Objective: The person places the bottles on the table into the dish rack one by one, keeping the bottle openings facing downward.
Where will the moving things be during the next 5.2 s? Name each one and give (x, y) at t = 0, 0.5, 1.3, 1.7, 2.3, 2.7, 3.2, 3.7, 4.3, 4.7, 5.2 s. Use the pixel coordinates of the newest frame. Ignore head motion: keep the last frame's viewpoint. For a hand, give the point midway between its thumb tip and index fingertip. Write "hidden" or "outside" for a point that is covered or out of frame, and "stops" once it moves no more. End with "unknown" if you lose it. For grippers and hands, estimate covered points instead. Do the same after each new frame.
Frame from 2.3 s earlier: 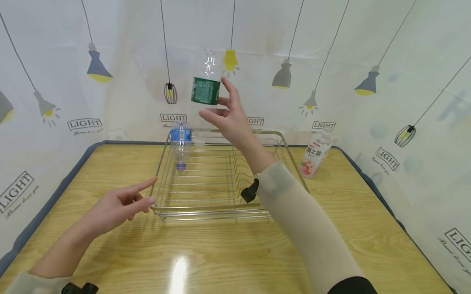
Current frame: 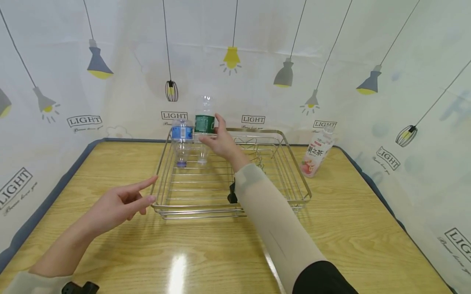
right hand: (211, 125) (210, 127) (211, 131) (209, 132) (209, 131) (209, 131) (210, 130) (211, 127) (216, 120) (208, 116) (204, 101)

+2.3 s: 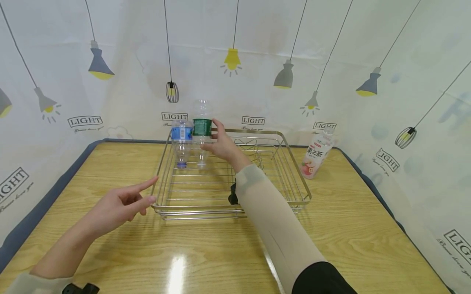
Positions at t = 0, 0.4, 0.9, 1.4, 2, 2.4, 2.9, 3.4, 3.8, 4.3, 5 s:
right hand: (210, 132) (210, 132) (211, 131) (211, 128) (217, 121) (209, 117) (204, 102) (217, 99) (241, 113) (282, 123) (332, 121)

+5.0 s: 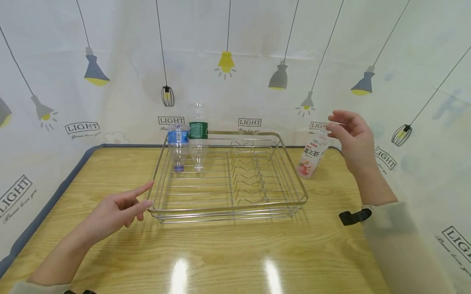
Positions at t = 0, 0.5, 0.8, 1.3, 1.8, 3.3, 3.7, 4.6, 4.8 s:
pink and white peach tea bottle: (313, 154) (313, 154) (313, 154) (313, 154) (313, 154) (314, 153) (314, 152) (317, 137) (314, 133)
right hand: (326, 121) (341, 126) (343, 129) (340, 135) (329, 143) (312, 151) (314, 149) (316, 135) (314, 132)

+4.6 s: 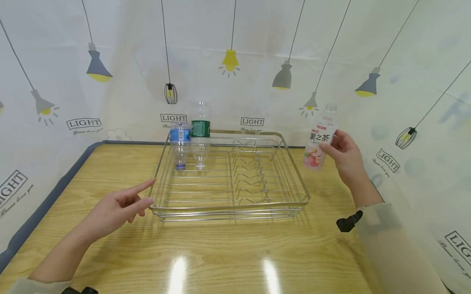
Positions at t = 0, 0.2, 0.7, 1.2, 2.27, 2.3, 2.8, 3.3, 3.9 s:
pink and white peach tea bottle: (320, 138) (318, 134) (301, 135) (283, 142) (245, 162) (245, 162) (240, 166) (239, 168) (230, 161)
left hand: (159, 188) (159, 187) (158, 187) (158, 185) (220, 161) (221, 160) (231, 154) (232, 157) (213, 156)
right hand: (319, 136) (318, 133) (302, 134) (283, 141) (249, 156) (248, 156) (245, 161) (242, 163) (250, 160)

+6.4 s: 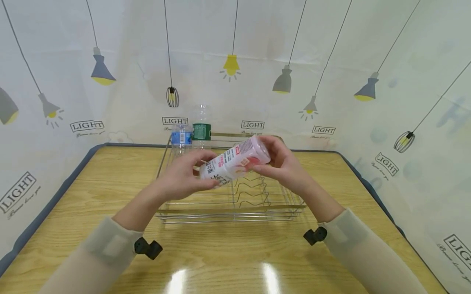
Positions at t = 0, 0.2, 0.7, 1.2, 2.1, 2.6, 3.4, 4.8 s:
pink and white peach tea bottle: (231, 162) (233, 157) (226, 152) (225, 152) (229, 156) (229, 153) (232, 136) (219, 108)
left hand: (222, 172) (222, 167) (222, 162) (222, 163) (224, 159) (218, 158) (165, 180) (161, 187)
right hand: (254, 153) (252, 154) (240, 155) (234, 154) (235, 152) (236, 150) (238, 134) (226, 108)

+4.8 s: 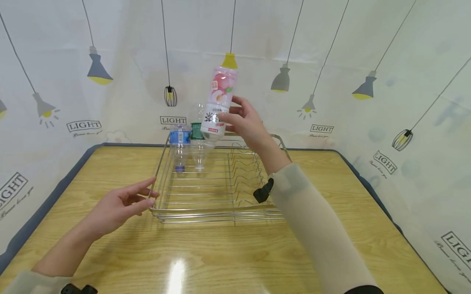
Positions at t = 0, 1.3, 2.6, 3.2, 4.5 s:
pink and white peach tea bottle: (218, 107) (219, 123) (219, 139) stops
right hand: (224, 107) (225, 121) (225, 136) (225, 136) (232, 132)

